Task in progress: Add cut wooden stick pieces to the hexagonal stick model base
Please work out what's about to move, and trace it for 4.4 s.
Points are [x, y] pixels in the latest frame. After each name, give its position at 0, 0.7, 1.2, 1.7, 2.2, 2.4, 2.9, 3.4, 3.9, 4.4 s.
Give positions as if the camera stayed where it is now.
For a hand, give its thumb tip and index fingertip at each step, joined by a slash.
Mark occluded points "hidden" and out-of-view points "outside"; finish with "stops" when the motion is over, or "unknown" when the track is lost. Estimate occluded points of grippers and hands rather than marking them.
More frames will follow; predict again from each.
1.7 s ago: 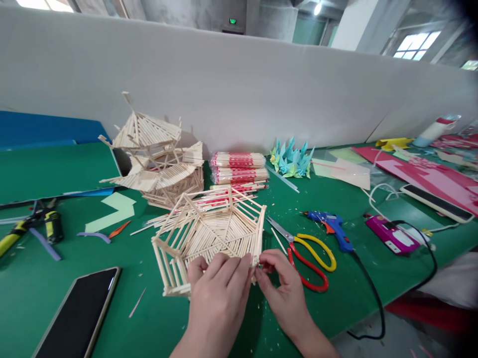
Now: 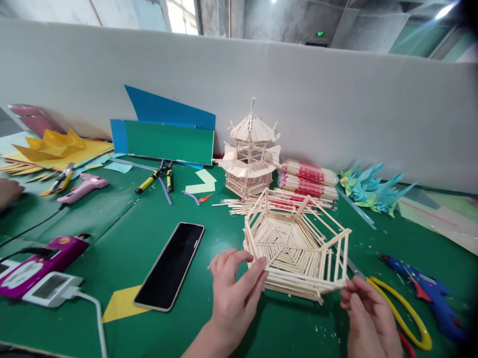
left hand: [257, 267]/[266, 262] [222, 255]/[225, 243] [233, 259]/[236, 252] [238, 251]/[232, 238] [240, 259]/[240, 252] [236, 269]/[241, 270] [233, 269]/[242, 269] [234, 270]/[239, 257] [232, 257]/[233, 248] [239, 265]/[243, 254]
right hand: [353, 292]/[354, 281] [395, 271]/[381, 261] [383, 269]/[356, 276] [360, 258]/[363, 249] [360, 266]/[356, 256] [353, 269]/[351, 258] [350, 269]/[349, 264] [352, 269]/[351, 262] [354, 269]/[352, 258] [345, 261]/[341, 249]

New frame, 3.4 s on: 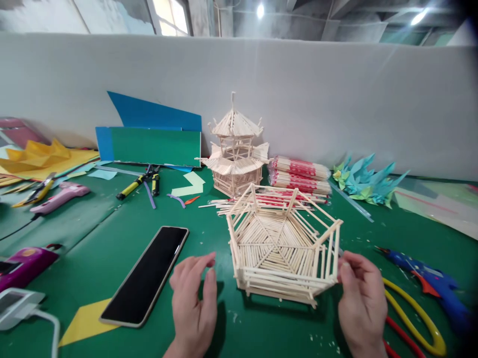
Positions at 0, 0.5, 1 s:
left hand: [211, 274]/[217, 259] [210, 259]/[213, 250] [216, 267]/[224, 255]
right hand: [345, 264]/[345, 257] [347, 265]/[345, 253] [337, 256]/[334, 244]

